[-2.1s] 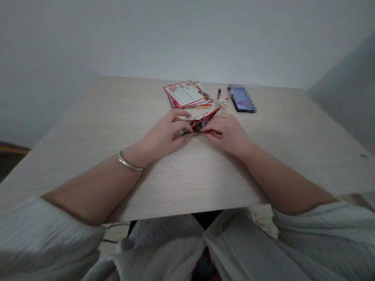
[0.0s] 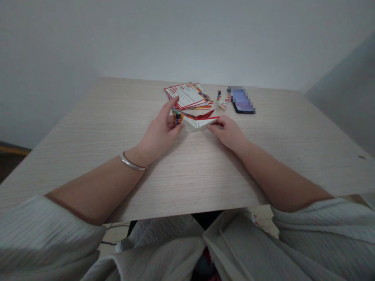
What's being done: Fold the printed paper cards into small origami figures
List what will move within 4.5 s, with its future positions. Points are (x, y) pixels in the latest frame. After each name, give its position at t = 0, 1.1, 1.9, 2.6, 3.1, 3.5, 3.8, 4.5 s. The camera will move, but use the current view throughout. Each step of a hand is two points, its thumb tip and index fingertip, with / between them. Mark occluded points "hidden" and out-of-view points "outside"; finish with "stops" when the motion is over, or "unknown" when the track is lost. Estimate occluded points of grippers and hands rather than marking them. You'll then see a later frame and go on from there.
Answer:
partly folded printed paper card: (196, 122) (196, 120) (196, 125) (198, 127) (197, 127) (197, 129) (195, 131) (194, 131)
left hand: (188, 125)/(181, 96) (189, 122)/(187, 112) (191, 126)/(194, 121) (194, 129)/(192, 125) (193, 126)/(192, 120) (194, 127)/(193, 127) (193, 128)/(193, 129) (193, 124)/(192, 126)
right hand: (206, 127)/(205, 126) (199, 126)/(205, 128) (197, 132)/(203, 129) (198, 129)/(200, 127) (198, 126)/(199, 126) (199, 128)/(199, 127) (198, 130)/(200, 130) (198, 129)/(198, 130)

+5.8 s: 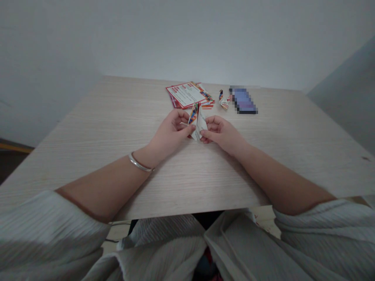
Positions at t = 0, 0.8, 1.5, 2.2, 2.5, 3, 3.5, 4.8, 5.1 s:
partly folded printed paper card: (197, 123) (196, 120) (192, 119) (196, 126) (195, 130) (195, 128) (201, 125) (204, 130) (205, 132)
left hand: (196, 128)/(189, 119) (201, 136)/(196, 119) (198, 133)/(198, 125) (199, 132)/(195, 137) (197, 126)/(191, 130) (200, 128)/(197, 126) (199, 129)/(193, 115) (191, 124)/(194, 124) (203, 135)/(199, 126)
right hand: (195, 134)/(202, 126) (199, 135)/(209, 129) (198, 134)/(199, 130) (199, 133)/(205, 125) (197, 137)/(202, 129) (201, 133)/(203, 131) (207, 128)/(199, 127) (203, 129)/(205, 129) (203, 126)/(206, 125)

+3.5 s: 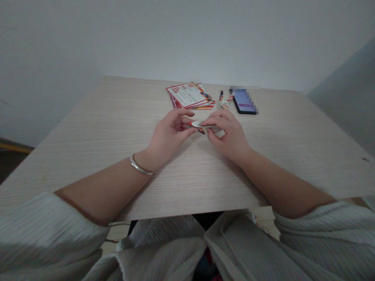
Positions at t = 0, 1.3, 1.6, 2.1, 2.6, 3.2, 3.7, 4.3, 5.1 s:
partly folded printed paper card: (201, 126) (204, 132) (205, 134) (199, 132) (202, 134) (206, 129) stops
left hand: (199, 131)/(193, 117) (191, 126)/(194, 126) (203, 137)/(199, 128) (196, 128)/(194, 129) (198, 135)/(197, 118) (202, 154)/(208, 139) (198, 152)/(207, 139) (196, 150)/(205, 144) (196, 149)/(203, 142)
right hand: (206, 130)/(199, 128) (203, 131)/(204, 131) (203, 128)/(206, 127) (198, 131)/(206, 130) (202, 131)/(208, 127) (209, 129)/(207, 127) (207, 134)/(204, 127) (206, 135)/(205, 127) (204, 135)/(205, 126)

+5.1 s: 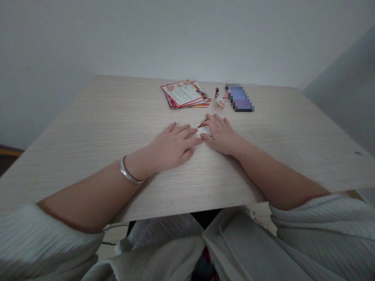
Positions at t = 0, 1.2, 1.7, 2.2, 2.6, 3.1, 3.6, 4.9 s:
partly folded printed paper card: (203, 130) (202, 131) (200, 133) (196, 135) (195, 137) stops
left hand: (192, 148)/(200, 142) (191, 149)/(199, 143) (190, 145)/(194, 144) (188, 141)/(189, 141) (187, 141)/(190, 141) (191, 140)/(189, 140) (185, 137)/(189, 134) (184, 135)/(183, 137)
right hand: (200, 135)/(201, 125) (206, 130)/(200, 118) (205, 137)/(197, 131) (201, 141)/(197, 139) (200, 143)/(198, 142) (199, 136)/(194, 135) (200, 138)/(199, 139) (205, 138)/(202, 138)

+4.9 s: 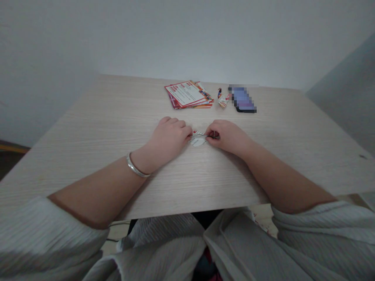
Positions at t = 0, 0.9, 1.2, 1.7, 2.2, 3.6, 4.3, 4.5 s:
left hand: (188, 135)/(187, 137) (188, 136)/(188, 137) (190, 137)/(187, 138) (187, 136)/(185, 139) (194, 141)/(195, 135) (189, 137)/(189, 140) (193, 141)/(192, 141) (197, 150)/(199, 135)
right hand: (208, 139)/(205, 138) (217, 137)/(215, 138) (207, 139)/(205, 138) (208, 136)/(206, 138) (212, 132)/(211, 135) (212, 135)/(208, 136) (211, 134)/(206, 138) (214, 130)/(209, 135)

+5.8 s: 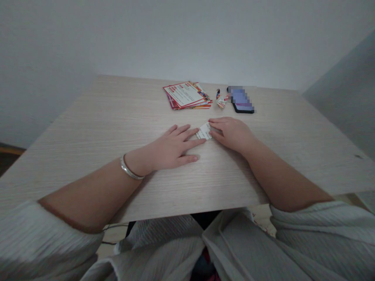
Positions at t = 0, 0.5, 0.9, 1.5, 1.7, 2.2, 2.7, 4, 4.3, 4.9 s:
partly folded printed paper card: (204, 132) (204, 130) (206, 131) (206, 133) (206, 133) (205, 136) (204, 135) (197, 135) stops
left hand: (197, 158)/(205, 141) (200, 157)/(205, 142) (199, 155)/(205, 142) (198, 152)/(205, 143) (200, 155)/(205, 142) (197, 154)/(201, 149) (197, 154)/(200, 148) (193, 141)/(193, 133) (190, 139)/(188, 137) (189, 136)/(188, 140)
right hand: (211, 131)/(207, 125) (208, 129)/(207, 121) (202, 133)/(205, 127) (207, 123)/(206, 122) (205, 125)/(206, 124) (205, 127)/(208, 126) (208, 122)/(208, 122) (200, 139)/(201, 127) (202, 140)/(196, 126) (202, 135)/(202, 134)

